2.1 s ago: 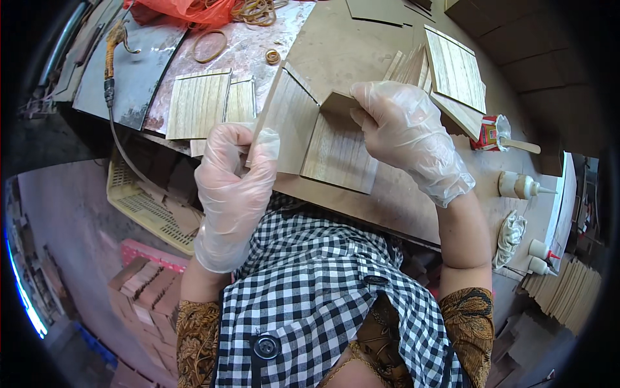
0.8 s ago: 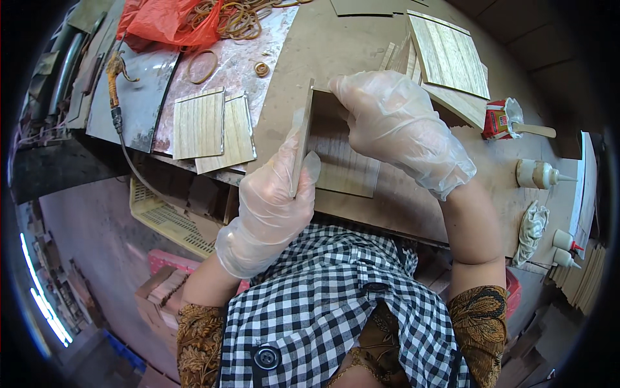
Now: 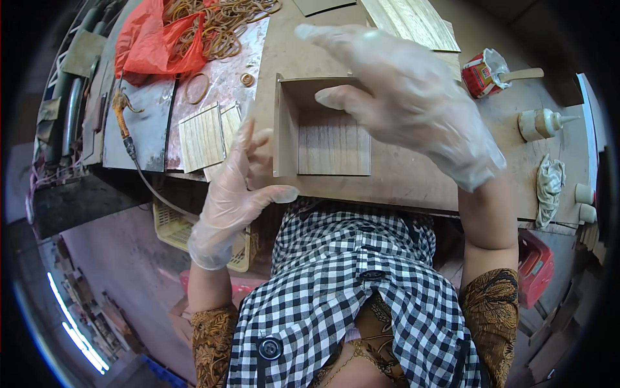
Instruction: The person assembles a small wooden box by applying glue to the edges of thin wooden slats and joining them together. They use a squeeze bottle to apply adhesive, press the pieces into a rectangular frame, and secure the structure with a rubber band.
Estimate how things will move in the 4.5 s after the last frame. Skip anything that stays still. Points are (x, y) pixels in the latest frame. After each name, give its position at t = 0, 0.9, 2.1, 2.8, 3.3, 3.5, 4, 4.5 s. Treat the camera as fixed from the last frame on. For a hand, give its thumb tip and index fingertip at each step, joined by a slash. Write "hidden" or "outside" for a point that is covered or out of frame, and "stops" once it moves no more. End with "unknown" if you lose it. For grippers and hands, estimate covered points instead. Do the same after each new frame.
grooved wooden side panel: (286, 129) (283, 138) (296, 139) (289, 150) stops
thin brown board: (312, 93) (312, 93) (380, 82) (341, 104) (335, 102) stops
left hand: (296, 195)/(251, 116) (301, 190)/(285, 100) (303, 185)/(285, 81) (304, 192)/(277, 92) (301, 193)/(276, 92) unknown
right hand: (338, 86)/(318, 43) (348, 197)/(333, 159) (404, 109)/(418, 102) (385, 116)/(373, 106) (383, 118)/(365, 104) (379, 119)/(370, 103) (378, 111)/(369, 98) (383, 112)/(369, 98)

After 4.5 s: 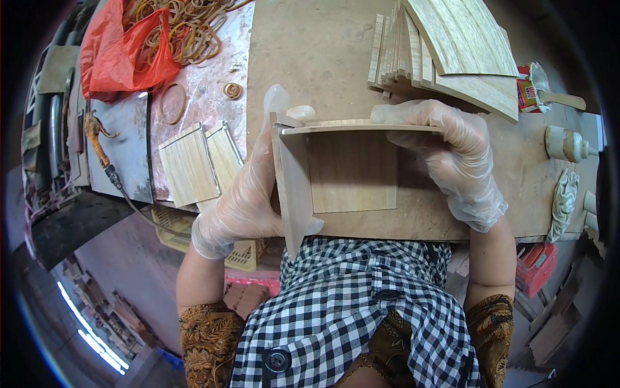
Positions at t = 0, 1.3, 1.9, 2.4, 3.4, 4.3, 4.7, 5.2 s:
grooved wooden side panel: (294, 188) hidden (293, 189) (292, 186) (297, 169) stops
glue-edged wooden panel: (188, 166) (188, 166) (188, 166) (188, 166) (188, 166) (189, 165) (310, 274) (449, 196)
right hand: (412, 136)/(399, 124) (408, 137)/(386, 119) (402, 135)/(382, 118) (404, 132)/(380, 116) (425, 159)/(434, 115) (440, 191)/(450, 162) (348, 349)/(327, 272) (438, 211)/(440, 193)

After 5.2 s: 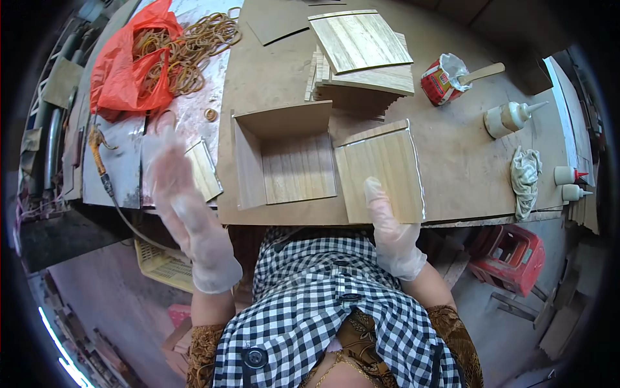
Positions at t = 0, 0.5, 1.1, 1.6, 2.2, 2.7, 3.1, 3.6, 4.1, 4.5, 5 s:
grooved wooden side panel: (249, 165) (250, 171) (254, 177) (256, 186) (270, 198) (262, 189) (261, 189) (264, 188) (266, 175) (265, 172) (269, 175)
thin brown board: (286, 121) (286, 121) (286, 121) (286, 121) (286, 121) (291, 132) (295, 134) (297, 135) (290, 127) (296, 127) (295, 126)
glue-edged wooden panel: (380, 175) (367, 154) (361, 156) (363, 162) (363, 162) (362, 164) (361, 166) (361, 163) (353, 153) (354, 151) (372, 147)
left hand: (200, 199)/(165, 140) (210, 144)/(235, 119) (227, 148)/(254, 126) (223, 160)/(250, 131) (229, 186)/(239, 166) (238, 164)/(260, 139) (236, 164)/(255, 133) (243, 167)/(252, 137) (233, 157)/(241, 130) (212, 148)/(231, 118) (233, 152)/(260, 120)
right hand: (370, 186)/(370, 172) (354, 168)/(355, 164) (345, 171)/(351, 154) (348, 176)/(352, 160) (347, 178)/(351, 162) (346, 176)/(348, 168) (342, 176)/(345, 150) (343, 173)/(342, 150) (344, 213)/(365, 137) (379, 163)/(369, 125) (364, 181)/(364, 182)

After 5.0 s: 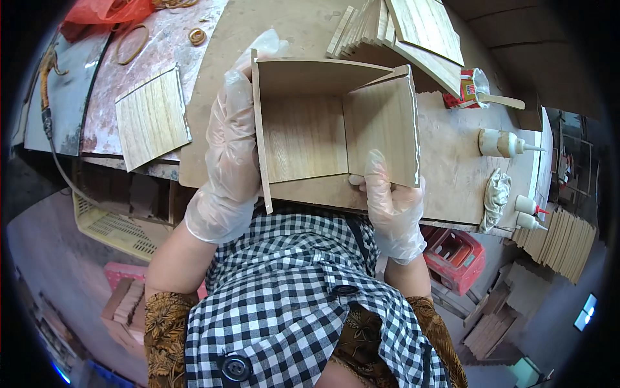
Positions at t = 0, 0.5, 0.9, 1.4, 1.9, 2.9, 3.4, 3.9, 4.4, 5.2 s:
grooved wooden side panel: (262, 131) (263, 144) (262, 152) (263, 161) (276, 182) (257, 164) (255, 154) (250, 152) (253, 155) (263, 147)
thin brown board: (315, 78) (317, 84) (321, 91) (325, 97) (332, 107) (320, 97) (316, 89) (308, 90) (312, 86) (328, 74)
grooved wooden base panel: (305, 138) (305, 140) (305, 140) (308, 140) (316, 152) (304, 143) (304, 138) (303, 138) (305, 136) (311, 132)
glue-edged wooden panel: (384, 128) (378, 133) (378, 136) (380, 144) (384, 145) (378, 146) (370, 134) (367, 136) (368, 138) (361, 141)
left hand: (234, 88)/(276, 55) (235, 95)/(273, 66) (232, 97)/(270, 74) (231, 93)/(274, 77) (271, 128)/(275, 81) (252, 100)/(274, 69) (245, 93)/(264, 64) (243, 89)/(260, 64) (229, 75)/(259, 48) (266, 45)/(291, 38)
right hand: (369, 163)/(367, 163) (360, 166)/(361, 163) (358, 174)/(359, 163) (352, 163)/(351, 169) (353, 157)/(352, 165) (346, 158)/(349, 161) (343, 153)/(354, 123) (345, 153)/(354, 147) (344, 156)/(363, 112) (345, 154)/(349, 168)

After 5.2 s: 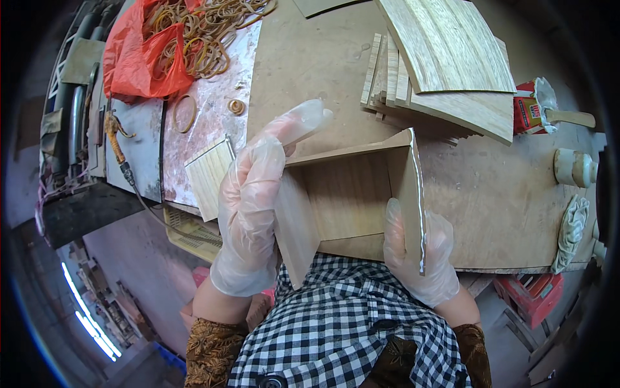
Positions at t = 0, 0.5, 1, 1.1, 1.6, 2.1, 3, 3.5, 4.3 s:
grooved wooden side panel: (297, 223) (299, 223) (301, 225) (302, 229) (307, 226) (301, 203) (301, 203) (301, 203) (301, 197)
thin brown board: (344, 153) (347, 153) (356, 138) (358, 140) (363, 134) (352, 135) stops
grooved wooden base panel: (349, 200) (348, 201) (342, 207) (343, 207) (344, 209) (348, 214) stops
glue-edged wooden panel: (408, 198) (410, 197) (413, 185) (415, 183) stops
glue-edged wooden panel: (207, 177) (207, 177) (207, 177) (207, 177) (207, 177) (207, 177) (210, 184) outside (414, 224)
left hand: (261, 156)/(303, 115) (275, 143)/(311, 116) (281, 142)/(306, 111) (281, 142)/(305, 111) (289, 136)/(312, 108) (210, 138)/(244, 81) (228, 226)/(179, 141) outside (331, 267)/(267, 139)
right hand: (395, 209)/(398, 224) (393, 212)/(404, 183) (388, 226)/(409, 198) (395, 221)/(402, 217) (401, 211)/(402, 204) (409, 243)/(449, 188) (481, 244)/(493, 206) outside (382, 320)/(425, 111)

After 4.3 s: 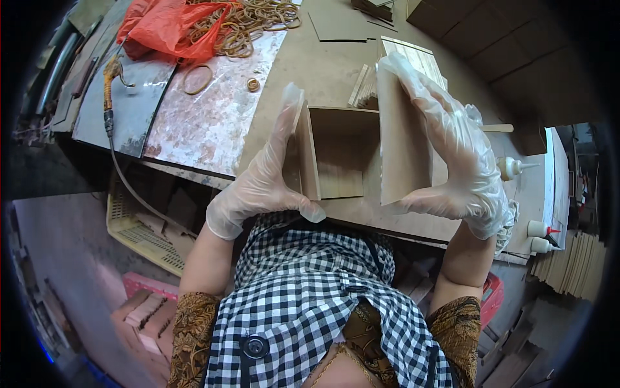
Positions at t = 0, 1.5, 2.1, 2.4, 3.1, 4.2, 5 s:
grooved wooden side panel: (307, 150) (309, 162) (314, 160) (311, 161) stops
glue-edged wooden panel: (403, 141) (360, 148) (356, 152) (349, 151) (341, 152) (332, 152) (332, 154)
left hand: (315, 221)/(294, 103) (315, 208)/(303, 104) (316, 209)/(305, 103) (314, 210)/(304, 107) (316, 209)/(302, 102) stops
right hand: (387, 218)/(411, 87) (363, 210)/(360, 92) (378, 209)/(346, 97) (371, 212)/(338, 99) (365, 197)/(335, 98) (332, 210)/(335, 108) (333, 210)/(335, 110)

